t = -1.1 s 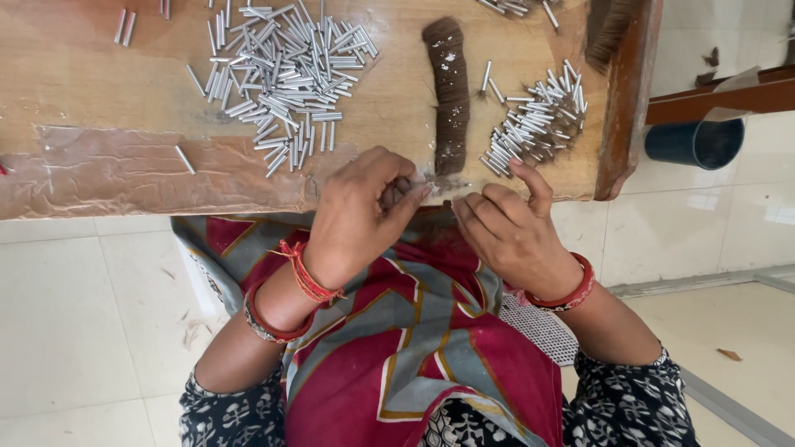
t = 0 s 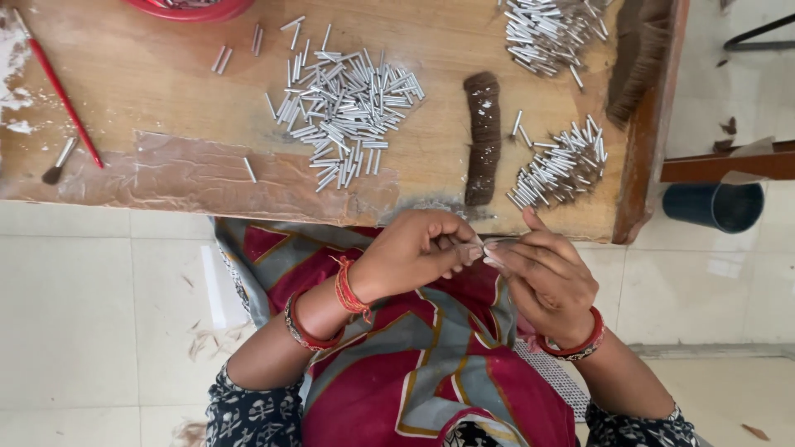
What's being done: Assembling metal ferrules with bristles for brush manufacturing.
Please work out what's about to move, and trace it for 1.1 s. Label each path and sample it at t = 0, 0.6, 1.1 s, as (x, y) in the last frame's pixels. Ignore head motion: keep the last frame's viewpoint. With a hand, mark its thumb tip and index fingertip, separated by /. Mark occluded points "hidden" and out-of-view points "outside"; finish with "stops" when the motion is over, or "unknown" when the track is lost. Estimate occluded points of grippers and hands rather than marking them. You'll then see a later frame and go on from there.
small tuft of brown bristles: (493, 243) (497, 244) (507, 261)
left hand: (473, 254)/(472, 252) (390, 165)/(394, 148) (481, 251)/(480, 242)
right hand: (505, 263)/(493, 246) (508, 259)/(499, 245) (505, 270)/(508, 261)

